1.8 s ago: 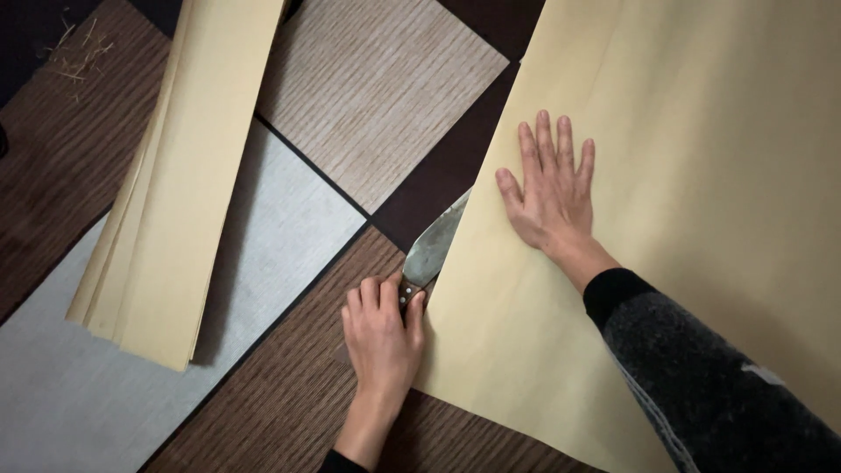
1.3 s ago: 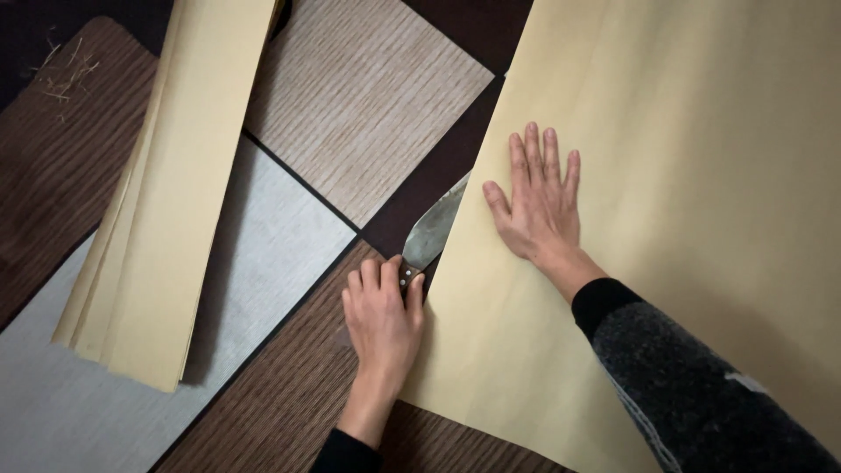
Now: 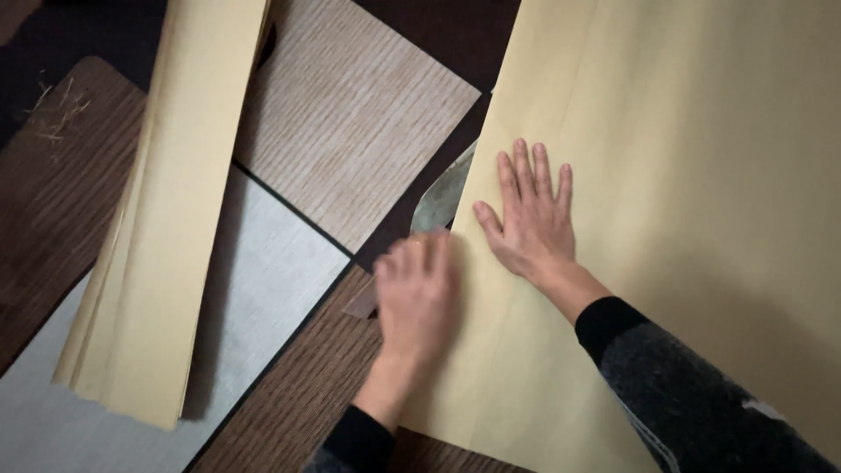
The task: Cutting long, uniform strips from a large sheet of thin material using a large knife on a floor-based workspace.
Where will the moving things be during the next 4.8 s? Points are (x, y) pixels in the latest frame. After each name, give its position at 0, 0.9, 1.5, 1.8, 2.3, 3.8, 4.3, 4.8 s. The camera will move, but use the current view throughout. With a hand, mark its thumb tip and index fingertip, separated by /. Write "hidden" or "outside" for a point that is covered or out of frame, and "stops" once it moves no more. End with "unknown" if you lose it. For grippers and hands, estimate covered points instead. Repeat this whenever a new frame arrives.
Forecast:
large knife with wooden handle: (431, 214) (433, 202) (434, 204) (437, 195) (443, 161) (469, 60) (478, 21) outside
left hand: (453, 264)/(448, 235) (437, 259)/(414, 225) (432, 261)/(410, 237) (433, 251)/(412, 227) (438, 217)/(417, 195) (463, 121)/(442, 103) (470, 87)/(449, 68) (483, 40)/(462, 22)
right hand: (478, 204)/(503, 155) (507, 120)/(528, 75) (509, 116)/(531, 72) (509, 115)/(533, 70) (510, 114)/(537, 67) (497, 109)/(528, 61) (493, 109)/(527, 57) (496, 101)/(531, 46)

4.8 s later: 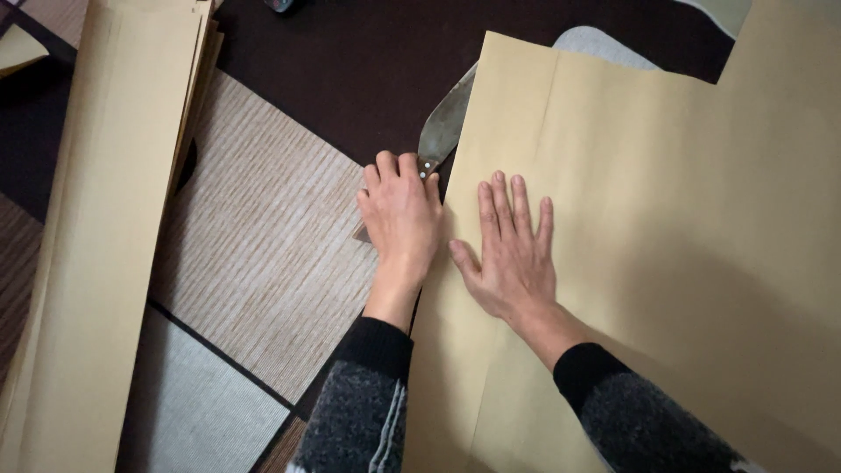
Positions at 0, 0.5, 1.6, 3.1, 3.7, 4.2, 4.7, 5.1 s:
large knife with wooden handle: (439, 137) (451, 104) (330, 383) stops
long yellow paper strip: (459, 300) (459, 300) (459, 300) (463, 314) (433, 355) (325, 435) outside (123, 367)
left hand: (437, 182)/(414, 167) (446, 150)/(424, 137) (336, 435)/(308, 413) outside outside outside outside outside
right hand: (453, 243)/(484, 186) (450, 240)/(483, 182) (466, 256)/(491, 261) (470, 437)/(489, 380) (464, 407)/(474, 380) (395, 384)/(397, 317) (161, 454)/(189, 372) outside/(231, 414)

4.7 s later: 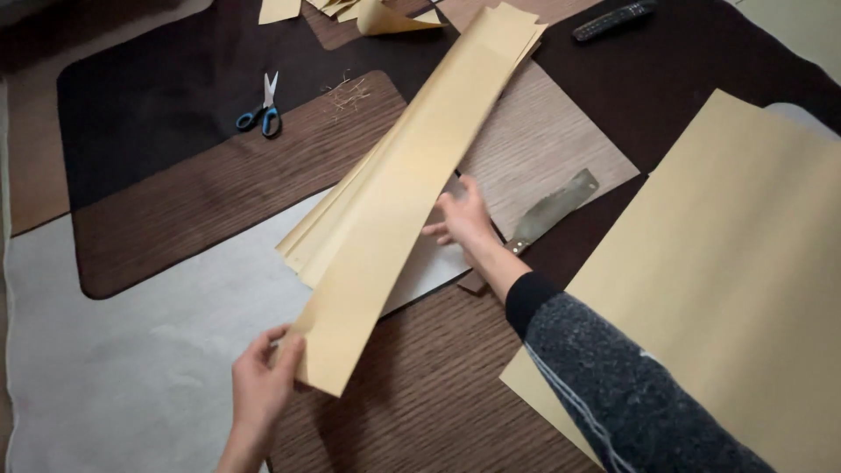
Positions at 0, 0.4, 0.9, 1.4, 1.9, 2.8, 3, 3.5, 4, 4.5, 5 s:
long yellow paper strip: (407, 197) (420, 162) (426, 186) stops
large yellow paper sheet: (716, 296) (716, 296) (716, 296) (796, 361) (795, 354) (787, 397) (782, 400) (775, 411) (773, 416) (768, 424) (771, 424)
left hand: (298, 345)/(293, 332) (316, 272)/(309, 263) (429, 245)/(423, 207) (532, 340)/(516, 290) (514, 343)/(517, 307) (556, 385)/(566, 348) (544, 401)/(564, 363) (530, 415)/(560, 381) stops
right hand: (443, 201)/(462, 177) (443, 240)/(457, 222) (552, 277)/(555, 260) (605, 365)/(636, 330) (587, 365)/(612, 326) (585, 351)/(593, 363) (591, 354)/(599, 366) (600, 372)/(608, 384) (606, 376)/(614, 386) (609, 378)/(617, 389) (610, 381)/(617, 390)

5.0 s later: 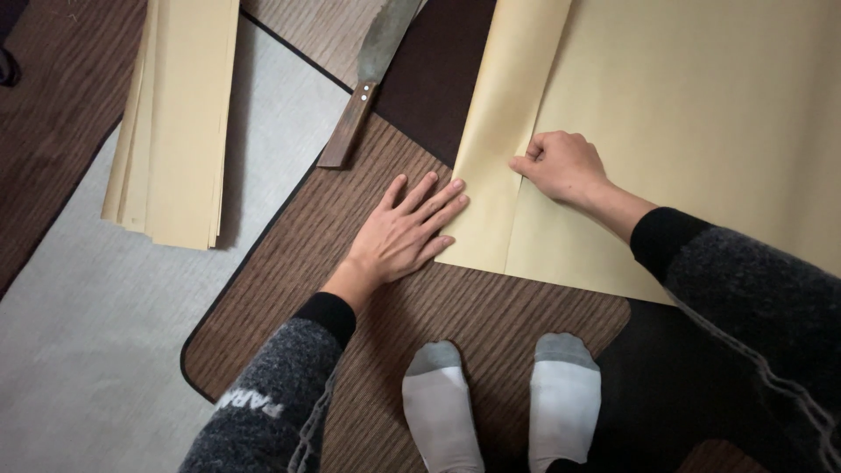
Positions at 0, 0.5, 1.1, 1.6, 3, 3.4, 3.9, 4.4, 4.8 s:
large yellow paper sheet: (657, 125) (657, 128) (654, 128) (656, 126) (647, 122) (649, 123) (647, 118) (647, 94) (638, 91)
left hand: (450, 241)/(465, 198) (451, 241)/(466, 198) (446, 249)/(459, 204) (445, 252)/(457, 209) (451, 217)/(461, 178) (425, 264)/(449, 239) (428, 288)/(435, 271) (448, 225)/(456, 179) (448, 225)/(456, 180)
right hand: (519, 171)/(531, 175) (517, 168)/(530, 175) (517, 167)/(532, 176) (467, 214)/(455, 189) (465, 174)/(455, 145) (466, 174)/(455, 147) (462, 177)/(453, 145) (456, 171)/(447, 141) (463, 110)/(457, 80)

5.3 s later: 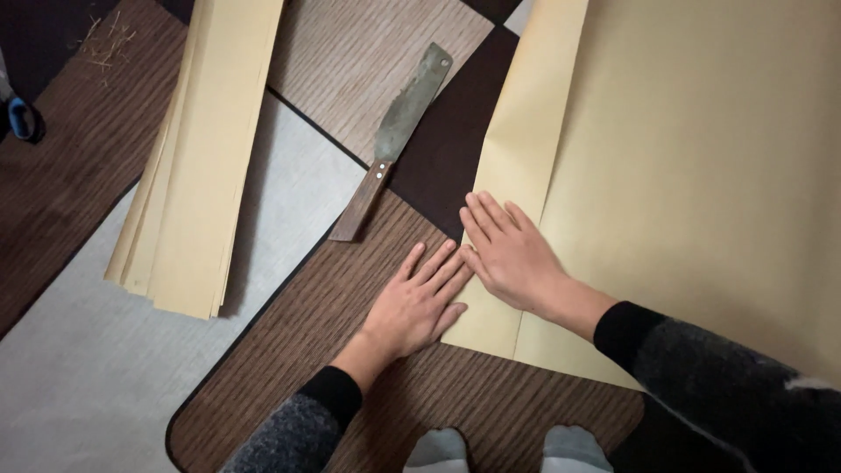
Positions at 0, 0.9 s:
large yellow paper sheet: (668, 187) (654, 172)
right hand: (464, 252)/(464, 211) (476, 135)/(483, 96)

